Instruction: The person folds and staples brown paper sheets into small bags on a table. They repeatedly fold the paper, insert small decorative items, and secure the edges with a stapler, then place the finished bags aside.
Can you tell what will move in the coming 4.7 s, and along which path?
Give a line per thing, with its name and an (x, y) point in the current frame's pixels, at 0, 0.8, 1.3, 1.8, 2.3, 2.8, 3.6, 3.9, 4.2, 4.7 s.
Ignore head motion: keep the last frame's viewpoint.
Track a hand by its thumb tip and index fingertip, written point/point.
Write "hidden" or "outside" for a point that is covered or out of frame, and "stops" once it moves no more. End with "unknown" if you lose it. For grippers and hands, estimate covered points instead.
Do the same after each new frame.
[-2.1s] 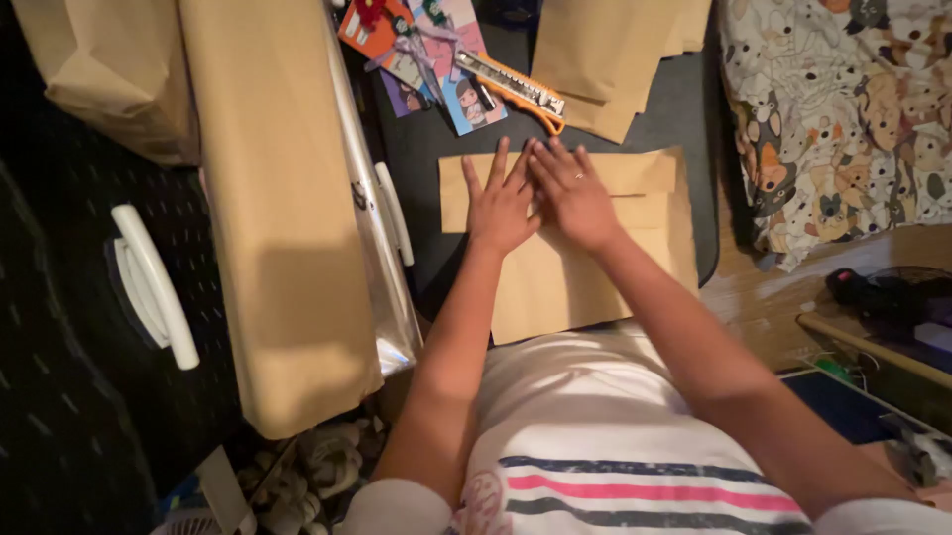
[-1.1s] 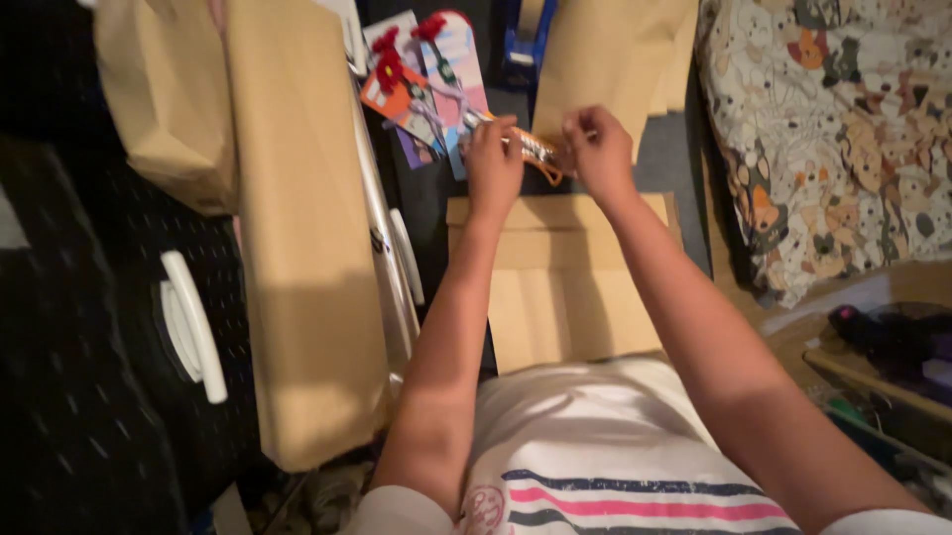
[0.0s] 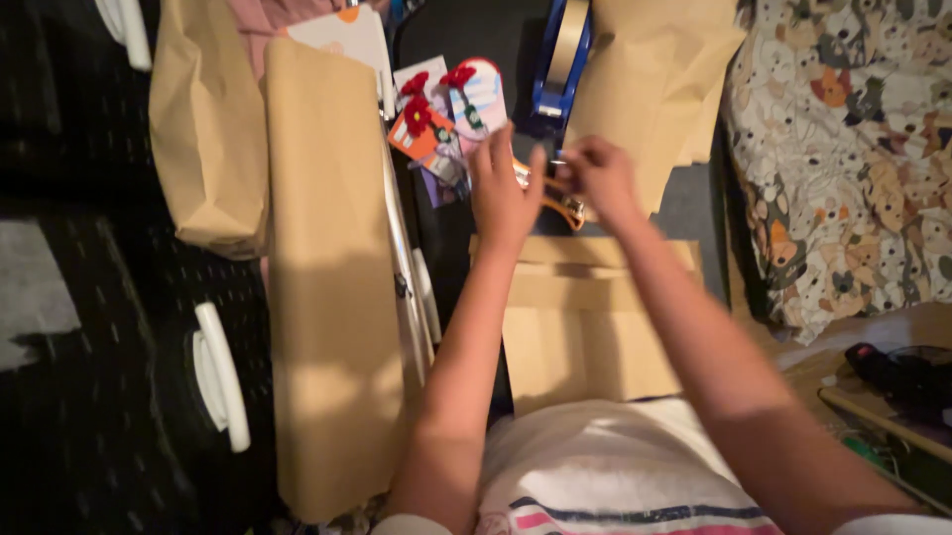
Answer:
folded brown paper bag: (577, 272) (579, 268) (577, 265) (574, 265) (573, 261) (577, 264) (574, 272) (636, 217) (650, 206) (610, 155)
left hand: (540, 153)/(509, 125) (550, 279)/(543, 238) (578, 298)/(575, 251) (579, 298)/(547, 237) (573, 297)/(565, 251) (573, 298)/(577, 260) (568, 249)/(574, 240) (591, 210)/(585, 197) (587, 237)/(582, 198) (584, 202)/(570, 167)
right hand: (571, 156)/(570, 159) (635, 250)/(650, 239) (597, 259)/(593, 256) (579, 271)/(580, 261) (572, 264)/(583, 251) (594, 270)/(609, 257) (647, 288)/(643, 284) (634, 265)/(625, 256) (647, 226)/(644, 209) (631, 234)/(642, 202)

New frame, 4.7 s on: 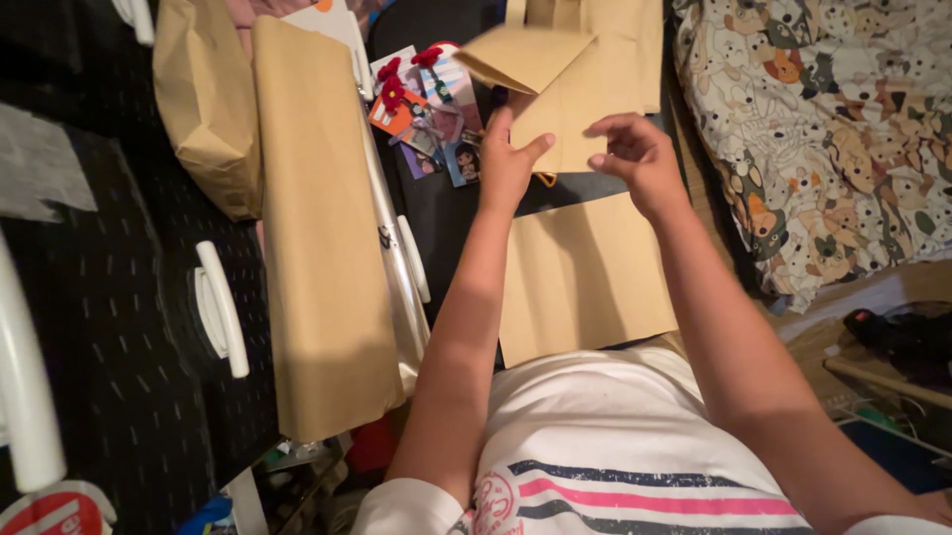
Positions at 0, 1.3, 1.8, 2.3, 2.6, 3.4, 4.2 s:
folded brown paper bag: (565, 92) (482, 151) (484, 154) (482, 157) (484, 157) (491, 161) (480, 151)
left hand: (548, 140)/(532, 109) (497, 241)/(499, 237) (484, 243)/(490, 240) (493, 239)/(501, 235) (485, 245)/(487, 243) (510, 257)/(507, 241) (500, 236)/(501, 235)
right hand: (592, 164)/(598, 132) (519, 232)/(509, 223) (520, 229)/(514, 221) (520, 237)/(509, 231) (519, 230)/(516, 220) (518, 231)/(525, 220) (520, 228)/(511, 219)

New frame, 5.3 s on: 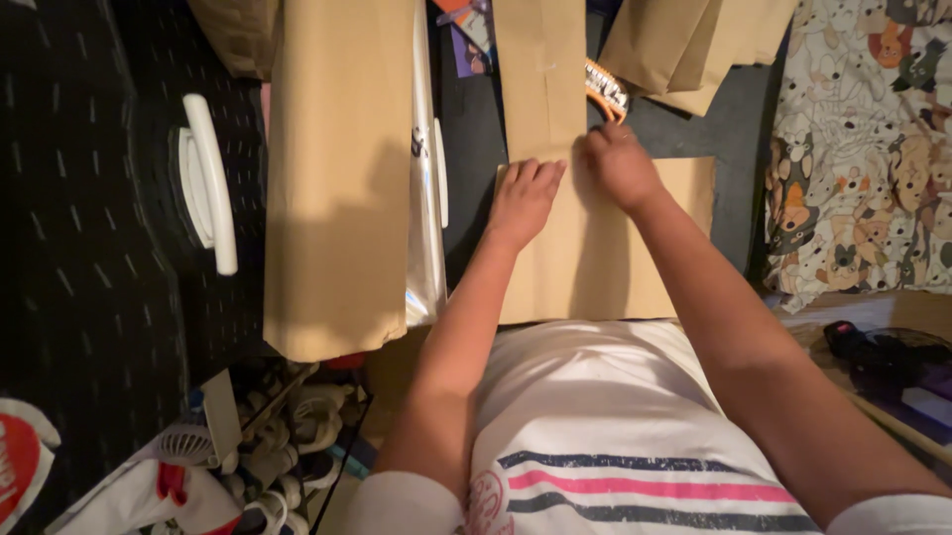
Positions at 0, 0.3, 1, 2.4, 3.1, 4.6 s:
folded brown paper bag: (543, 71) (539, 39) (526, 18) (541, 92) (544, 89) (548, 167)
left hand: (546, 190)/(561, 163) (565, 114)/(557, 115) outside/(599, 9) (516, 178)/(512, 176) (527, 180)/(510, 173) (524, 120)/(490, 68)
right hand: (588, 160)/(589, 148) (611, 28)/(621, 16) (603, 6)/(599, 4) (545, 177)/(545, 176) (538, 178)/(542, 171) (574, 155)/(572, 149)

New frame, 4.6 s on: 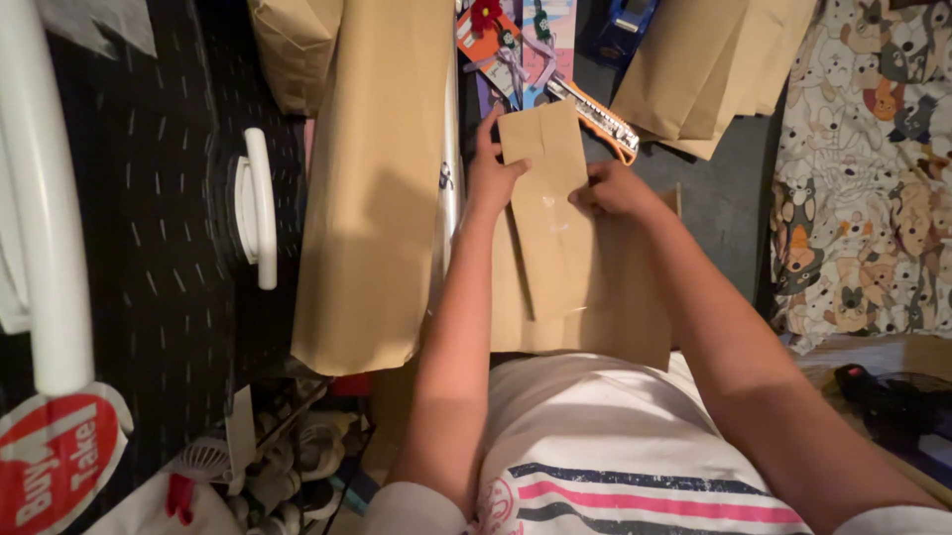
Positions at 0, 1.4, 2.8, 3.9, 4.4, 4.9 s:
folded brown paper bag: (549, 208) (529, 161) (531, 214) (536, 200) (537, 195) (539, 193)
pink and blue card with red flower: (547, 45) outside (638, 35) (642, 97) (628, 100) (630, 106)
left hand: (527, 165)/(497, 117) (558, 68)/(533, 85) (620, 184)/(620, 165) (623, 171)/(626, 162) (632, 164)/(626, 149) (633, 163)/(622, 142)
right hand: (574, 198)/(572, 191) outside (664, 11)/outside (647, 8)/(654, 27) (640, 85)/(636, 90) (647, 85)/(644, 91)

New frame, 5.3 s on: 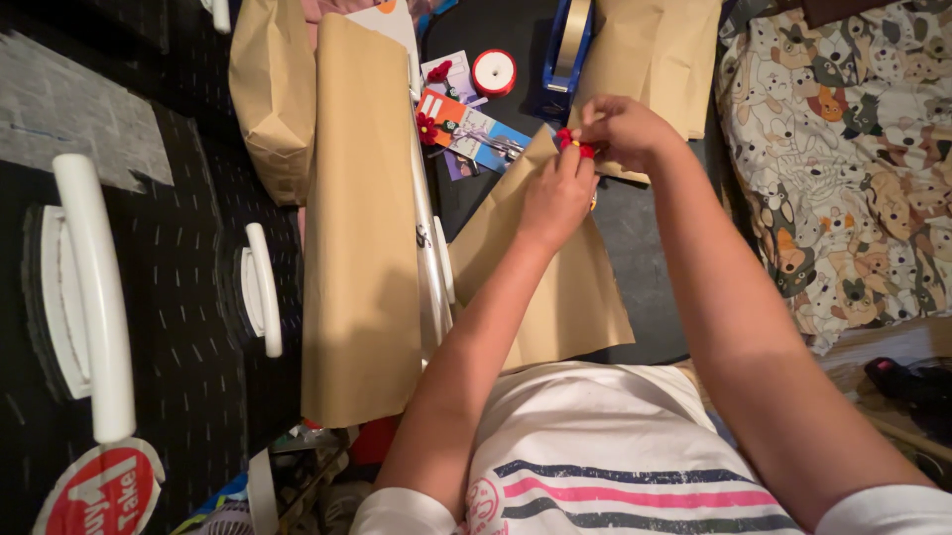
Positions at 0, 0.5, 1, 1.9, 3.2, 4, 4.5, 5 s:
folded brown paper bag: (510, 220) (508, 215) (505, 209) (542, 125) (560, 166) (581, 180) (566, 196) (575, 211)
pink and blue card with red flower: (574, 144) hidden hidden (555, 69) hidden hidden hidden hidden
left hand: (596, 179)/(586, 163) (595, 172)/(577, 160) (571, 170)/(576, 168) (528, 128)/(494, 48) (562, 146)/(560, 121) (574, 110)/(560, 71) (561, 140)/(555, 125) (581, 188)/(580, 151)
right hand: (576, 131)/(587, 125) (581, 142)/(579, 143) (607, 192)/(608, 192) (601, 96)/(600, 82) (591, 130)/(596, 107) (572, 141)/(566, 115) (588, 146)/(617, 97) (598, 122)/(602, 117)

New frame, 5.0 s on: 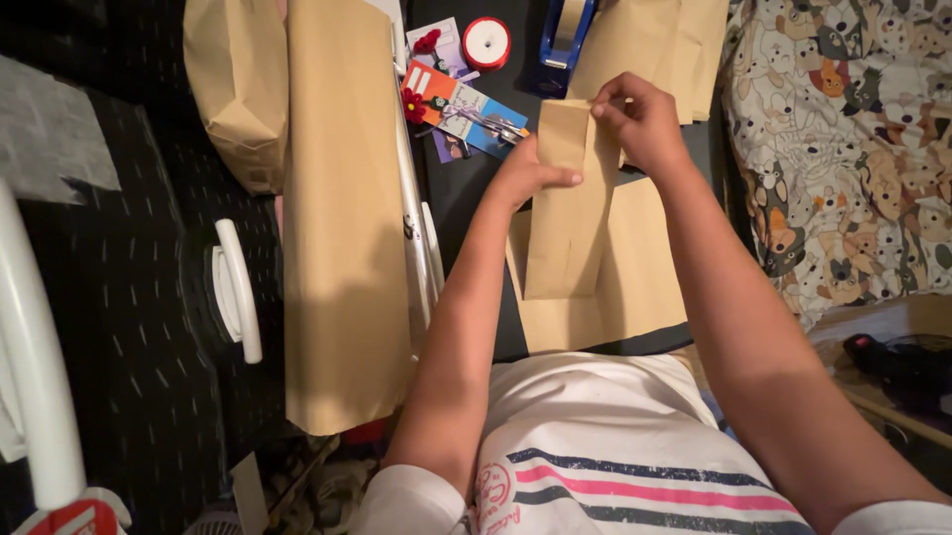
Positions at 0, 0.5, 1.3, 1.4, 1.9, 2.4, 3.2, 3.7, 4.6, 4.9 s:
folded brown paper bag: (570, 201) (565, 200) (553, 204) (553, 204) (556, 220) (559, 216) (558, 218) (561, 220) (550, 217) (554, 215)
left hand: (577, 177)/(576, 137) (574, 153)/(570, 140) (545, 125)/(546, 122) (540, 125)/(545, 125) (519, 146)/(537, 137) (523, 138)/(526, 122) (533, 143)/(544, 138) (553, 138)/(549, 128) (530, 146)/(536, 135) (540, 140)/(540, 134)
right hand: (596, 107)/(600, 102) (595, 108)/(604, 106) (586, 118)/(583, 124) (586, 118)/(583, 124) (592, 132)/(585, 128) (596, 138)/(589, 129) (597, 134)/(592, 128) (568, 138)/(575, 137) (586, 137)/(582, 130) (591, 133)/(583, 127)

